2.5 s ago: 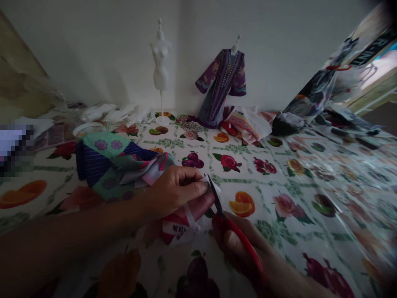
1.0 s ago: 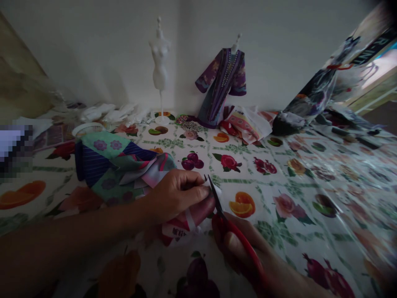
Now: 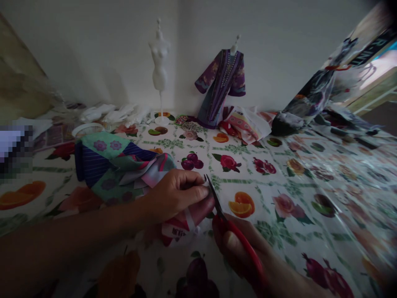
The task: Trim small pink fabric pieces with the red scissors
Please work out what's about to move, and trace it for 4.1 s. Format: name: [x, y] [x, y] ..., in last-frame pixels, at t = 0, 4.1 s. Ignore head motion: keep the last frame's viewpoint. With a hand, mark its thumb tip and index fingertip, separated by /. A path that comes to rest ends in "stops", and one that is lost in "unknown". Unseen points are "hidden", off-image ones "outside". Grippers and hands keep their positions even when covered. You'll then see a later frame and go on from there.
red-handled scissors: [226, 223] [293, 177]
right hand: [221, 227]/[226, 249] [300, 159]/[276, 181]

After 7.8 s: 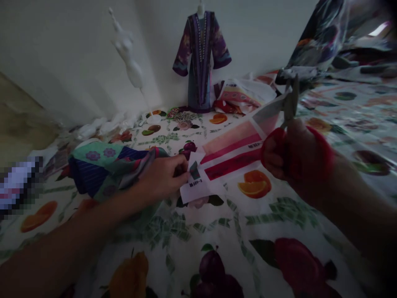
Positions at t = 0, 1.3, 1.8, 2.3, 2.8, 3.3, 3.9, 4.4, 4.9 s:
red-handled scissors: [293, 137] hidden hidden hidden [263, 163] [286, 147] [292, 141] [289, 139] [276, 142]
pink striped printed fabric piece: [230, 156] [226, 166] [237, 168] [222, 189] [230, 188] [242, 176] [247, 176] [251, 179] [247, 183]
left hand: [190, 175]/[187, 177] [213, 170]/[217, 182] [223, 192]/[221, 187] [220, 231]/[225, 211] [213, 208]/[207, 195] [211, 207]/[214, 211] [210, 217]/[220, 216] [212, 207]/[218, 207] [222, 224]/[232, 216]

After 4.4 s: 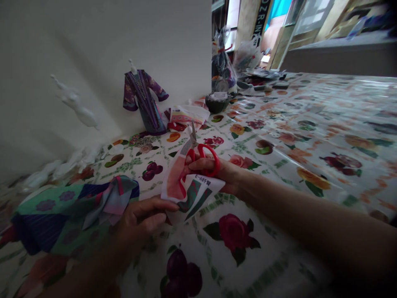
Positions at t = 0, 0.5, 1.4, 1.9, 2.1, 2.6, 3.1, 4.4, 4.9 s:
red-handled scissors: [198, 150] [198, 152] [199, 152] [198, 152] [197, 153] [195, 153] [190, 161] [182, 183] [179, 185]
pink striped printed fabric piece: [188, 180] [185, 184] [185, 183] [185, 179] [182, 180] [156, 185] [133, 192] [146, 214] [138, 220]
left hand: [168, 212]/[174, 210] [171, 220]/[180, 212] unknown
right hand: [189, 167]/[187, 163] [185, 158]/[185, 163] [186, 156]/[186, 161] [186, 158]/[186, 162] [185, 161]/[187, 163] [186, 168]/[188, 164] [179, 183]/[185, 178] [180, 209]/[187, 207] [175, 205]/[183, 208]

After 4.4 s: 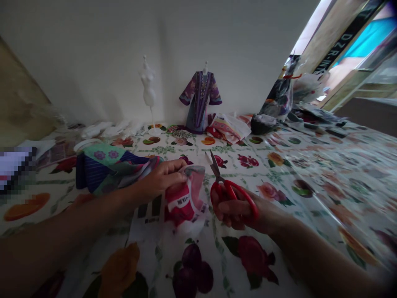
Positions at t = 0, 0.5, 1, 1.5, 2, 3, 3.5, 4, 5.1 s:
red-handled scissors: [224, 187] [220, 188] [218, 191] [236, 173] [230, 183] [242, 170] [250, 168] [243, 172] [238, 173]
pink striped printed fabric piece: [181, 199] [173, 201] [172, 193] [179, 199] [184, 217] [186, 198] [200, 184] [204, 178] [196, 184]
left hand: [191, 176]/[189, 178] [193, 176]/[190, 177] [184, 168]/[182, 164] [195, 183]/[201, 176] [204, 203]/[210, 195] [198, 268]/[195, 269] [192, 205]/[189, 206] [192, 178]/[191, 159] [197, 182]/[196, 183]
right hand: [218, 210]/[221, 210] [214, 204]/[214, 209] [217, 196]/[217, 212] [222, 178]/[219, 182] [214, 200]/[215, 193] [229, 178]/[228, 175] [234, 177]/[236, 177] [230, 178]/[234, 175] [225, 185]/[224, 177]

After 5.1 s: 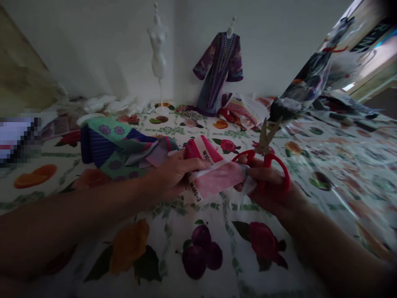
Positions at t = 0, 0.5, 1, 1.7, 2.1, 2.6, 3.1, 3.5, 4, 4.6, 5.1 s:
red-handled scissors: [262, 158] [258, 157] [258, 158] [254, 164] [252, 168] [253, 161] [254, 161] [259, 157] [262, 156] [256, 158] [258, 164]
pink striped printed fabric piece: [210, 167] [207, 164] [209, 165] [208, 173] [212, 189] [222, 205] [223, 206] [223, 193] [225, 190] [225, 196] [226, 188]
left hand: [213, 164]/[210, 165] [214, 160]/[208, 159] [215, 160]/[208, 159] [211, 169]/[210, 165] [216, 189]/[223, 180] [227, 241]/[224, 231] [227, 248]/[228, 234] [221, 227]/[226, 217] [184, 158]/[190, 149] [197, 164]/[200, 156] [200, 173]/[204, 173]

